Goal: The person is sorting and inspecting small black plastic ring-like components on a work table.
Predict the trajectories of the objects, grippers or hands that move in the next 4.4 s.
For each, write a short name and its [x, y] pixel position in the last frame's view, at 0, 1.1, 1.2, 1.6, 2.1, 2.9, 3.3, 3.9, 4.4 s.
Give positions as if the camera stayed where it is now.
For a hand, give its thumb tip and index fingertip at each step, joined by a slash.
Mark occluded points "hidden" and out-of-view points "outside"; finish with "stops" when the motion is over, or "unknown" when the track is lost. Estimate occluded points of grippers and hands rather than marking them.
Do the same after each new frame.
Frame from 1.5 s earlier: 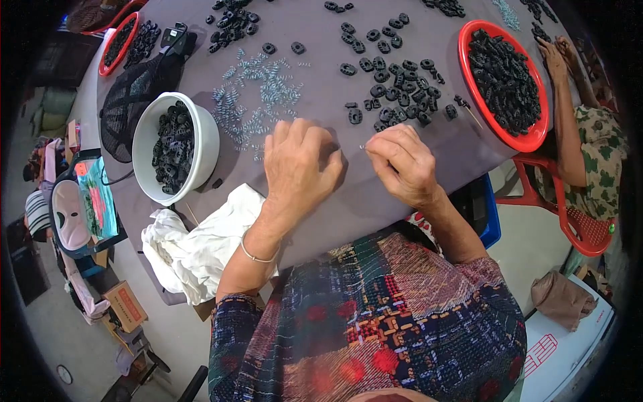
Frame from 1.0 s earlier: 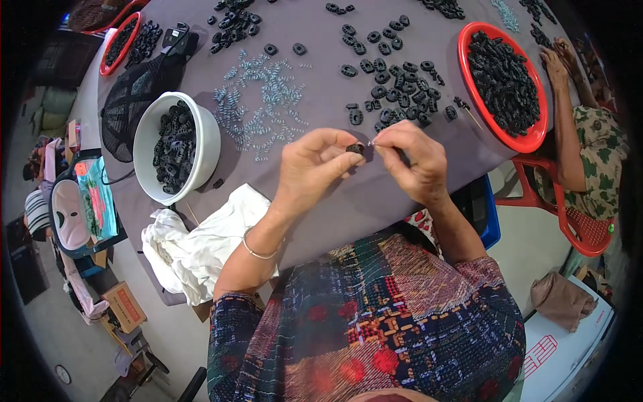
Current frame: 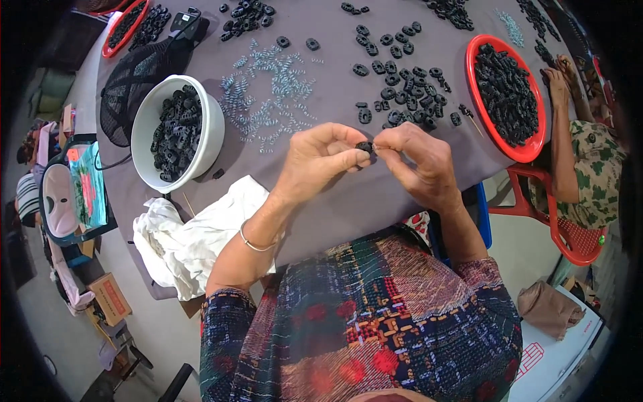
black oval plastic housing: [364, 148] [373, 171] [374, 171] [375, 168] [367, 154] [357, 147] [345, 136] [333, 119] [358, 143]
small black plastic plunger: [378, 106] [378, 106] [378, 106] [373, 102] [371, 105] [373, 129] [366, 131] [357, 132] [369, 139]
left hand: [361, 152]/[362, 140] [367, 173]/[373, 171] [369, 172]/[373, 170] [369, 169]/[374, 166] [360, 155]/[369, 153] [350, 147]/[358, 144] [336, 136]/[347, 135] [323, 120]/[334, 118] [354, 146]/[359, 139]
right hand: [384, 149]/[382, 142] [395, 146]/[391, 135] [400, 118]/[399, 109] [382, 105]/[378, 97] [380, 104]/[376, 99] [381, 129]/[375, 122] [386, 138]/[379, 124] [369, 136]/[367, 129] [384, 143]/[384, 138]

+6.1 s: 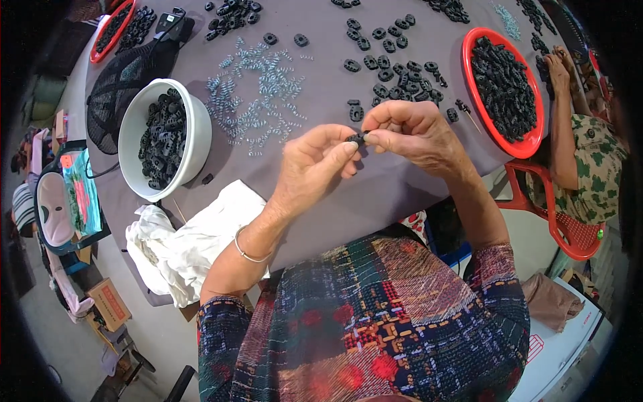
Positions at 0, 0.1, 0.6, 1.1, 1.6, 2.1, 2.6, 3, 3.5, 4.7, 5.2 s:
black oval plastic housing: [354, 141] [353, 141] [347, 138] [342, 132] [341, 129] [339, 125] [332, 117] [337, 122] [337, 127] [339, 129] [338, 133]
small black plastic plunger: [363, 136] [362, 135] [356, 133] [350, 128] [349, 128] [346, 122] [336, 110] [339, 113] [340, 118] hidden hidden
left hand: [351, 146]/[357, 139] [350, 145]/[356, 140] [347, 143]/[352, 139] [340, 137]/[344, 132] [342, 134]/[348, 131] [339, 131]/[345, 125] [322, 120]/[337, 114] [322, 123]/[338, 117] [324, 124]/[341, 122] [320, 127]/[339, 127] [323, 130]/[341, 133]
right hand: [369, 141]/[365, 132] [368, 141]/[363, 132] [364, 137]/[364, 134] [356, 128]/[356, 126] [357, 125]/[357, 127] [351, 120]/[349, 118] [344, 130]/[341, 104] [343, 133]/[342, 101] [343, 139]/[341, 109] [333, 150]/[340, 111] [330, 153]/[342, 113]

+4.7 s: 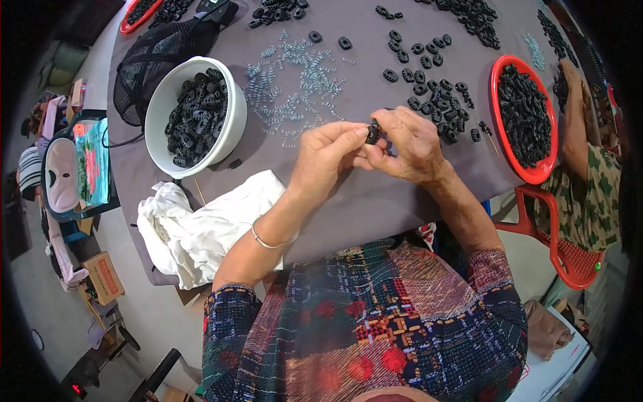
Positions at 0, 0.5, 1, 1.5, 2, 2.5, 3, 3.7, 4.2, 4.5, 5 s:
black oval plastic housing: [373, 134] [372, 138] [371, 141] [370, 145] [371, 147] [374, 138] [372, 139] [372, 129] [372, 121] [370, 125] [366, 132]
left hand: [356, 130]/[373, 132] [358, 133]/[374, 138] [359, 136]/[374, 139] [359, 138]/[372, 143] [359, 141]/[372, 145] [351, 131]/[372, 140] [354, 135]/[371, 140] [378, 134]/[383, 143] [345, 122]/[350, 124] [333, 122]/[338, 127] [312, 111]/[323, 112]
right hand: [362, 153]/[377, 117] [360, 155]/[379, 120] [361, 156]/[379, 128] [363, 158]/[382, 137] [362, 159]/[384, 146] [363, 155]/[384, 132] [363, 153]/[382, 139] [388, 136]/[386, 130] [382, 129]/[380, 119] [370, 141]/[370, 135] [385, 129]/[387, 119]

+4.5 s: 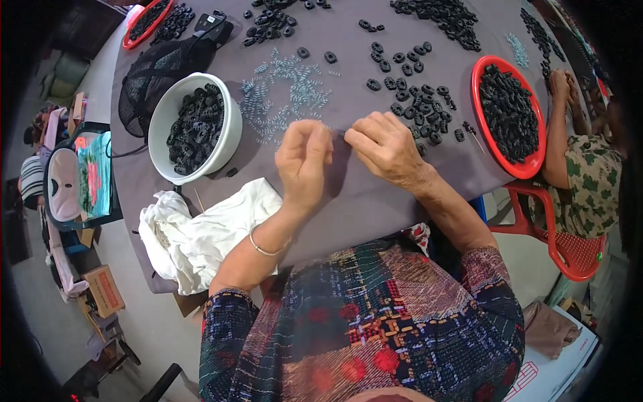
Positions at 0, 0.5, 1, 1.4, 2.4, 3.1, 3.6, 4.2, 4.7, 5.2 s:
black oval plastic housing: [356, 131] [353, 138] [358, 142] [353, 141] [357, 135] [357, 139] [358, 145] [360, 148] [363, 151] [364, 151]
left hand: [320, 129]/[326, 133] [300, 119]/[311, 120] [329, 133]/[332, 128] [339, 132]/[353, 142] [343, 135]/[356, 133] [347, 136]/[360, 135] [349, 140]/[356, 142] [352, 144]/[358, 150] [355, 147]/[358, 152] [359, 149]/[361, 153]
right hand: [358, 147]/[357, 141] [371, 135]/[371, 125] [363, 149]/[363, 136] [370, 149]/[370, 137] [364, 148]/[360, 116] [365, 150]/[360, 116] [360, 156]/[360, 128] [359, 161]/[359, 131] [361, 160]/[360, 134] [363, 159]/[363, 137]

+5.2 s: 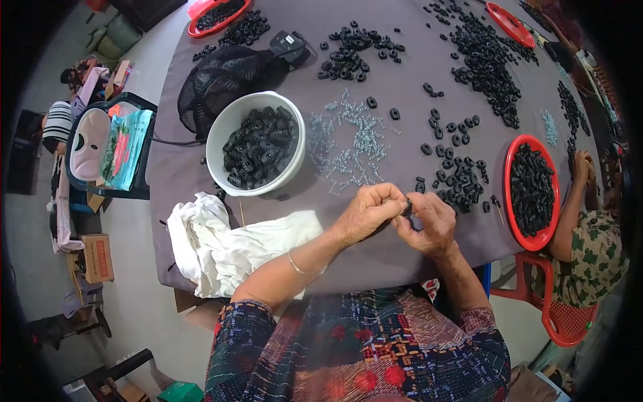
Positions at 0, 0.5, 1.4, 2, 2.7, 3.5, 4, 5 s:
black oval plastic housing: [407, 208] [413, 202] [393, 204] hidden hidden hidden hidden hidden
black oval plastic housing: hidden hidden hidden hidden [420, 187] hidden hidden [413, 205]
left hand: [403, 205]/[403, 209] [399, 196]/[403, 207] [402, 195]/[408, 197] [406, 202]/[413, 203] [411, 237]/[410, 227] [405, 229]/[408, 224] [405, 229]/[406, 224] [406, 216]/[403, 200]
right hand: [403, 214]/[410, 196] [407, 208]/[415, 194] [394, 214]/[392, 195] [292, 152]/[284, 126] [463, 195]/[465, 185] [415, 193]/[418, 179] [422, 192]/[417, 180] [417, 206]/[419, 196]

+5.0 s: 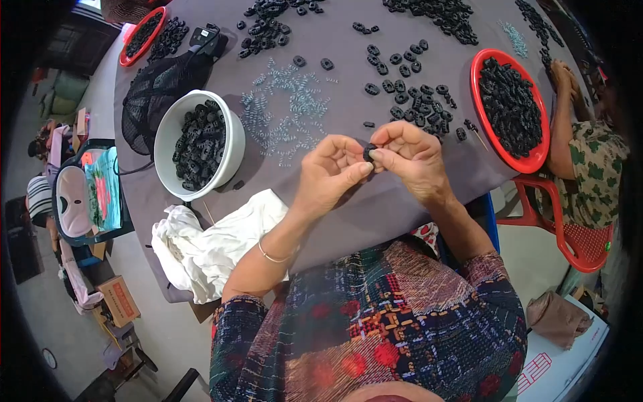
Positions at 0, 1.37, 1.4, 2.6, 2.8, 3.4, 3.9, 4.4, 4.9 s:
black oval plastic housing: [370, 153] [373, 173] [373, 172] [358, 154] [358, 152] [355, 153] [377, 185] [386, 211] [389, 207]
left hand: [365, 167]/[359, 150] [369, 178]/[378, 158] [369, 178]/[378, 159] [355, 159]/[360, 144] [354, 158]/[352, 142] [353, 157]/[352, 141] [376, 189]/[380, 178] [383, 216]/[390, 208] [386, 217]/[393, 207]
right hand: [375, 153]/[374, 141] [377, 134]/[374, 127] [376, 134]/[373, 127] [379, 138]/[374, 128] [378, 151]/[369, 140] [373, 159]/[370, 147] [383, 125]/[380, 120] [368, 137]/[364, 132] [335, 131]/[337, 128]

